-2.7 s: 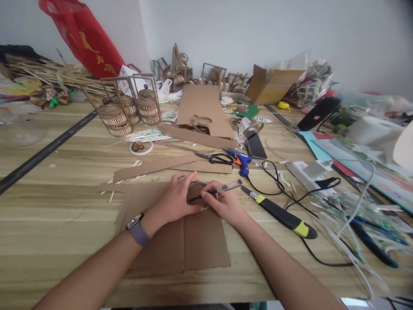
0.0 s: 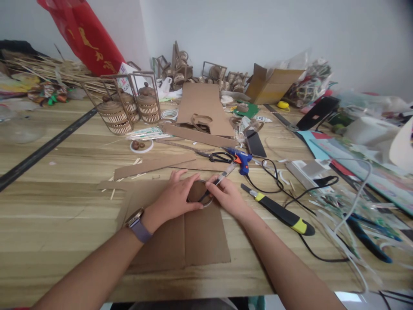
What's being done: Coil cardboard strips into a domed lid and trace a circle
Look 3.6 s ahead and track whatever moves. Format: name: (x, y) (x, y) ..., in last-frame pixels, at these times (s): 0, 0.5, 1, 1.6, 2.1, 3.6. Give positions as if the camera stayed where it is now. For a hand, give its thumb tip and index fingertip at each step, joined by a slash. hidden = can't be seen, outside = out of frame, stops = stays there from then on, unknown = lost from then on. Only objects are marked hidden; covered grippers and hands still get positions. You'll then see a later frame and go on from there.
clear pen with black tip: (217, 183) (228, 185) (220, 191) (221, 162) (209, 176) (217, 171)
right hand: (204, 183)/(209, 190) (212, 181)/(210, 178) (206, 203)/(204, 187) (210, 166)/(210, 173) (199, 181)/(203, 183) (210, 177)/(213, 181)

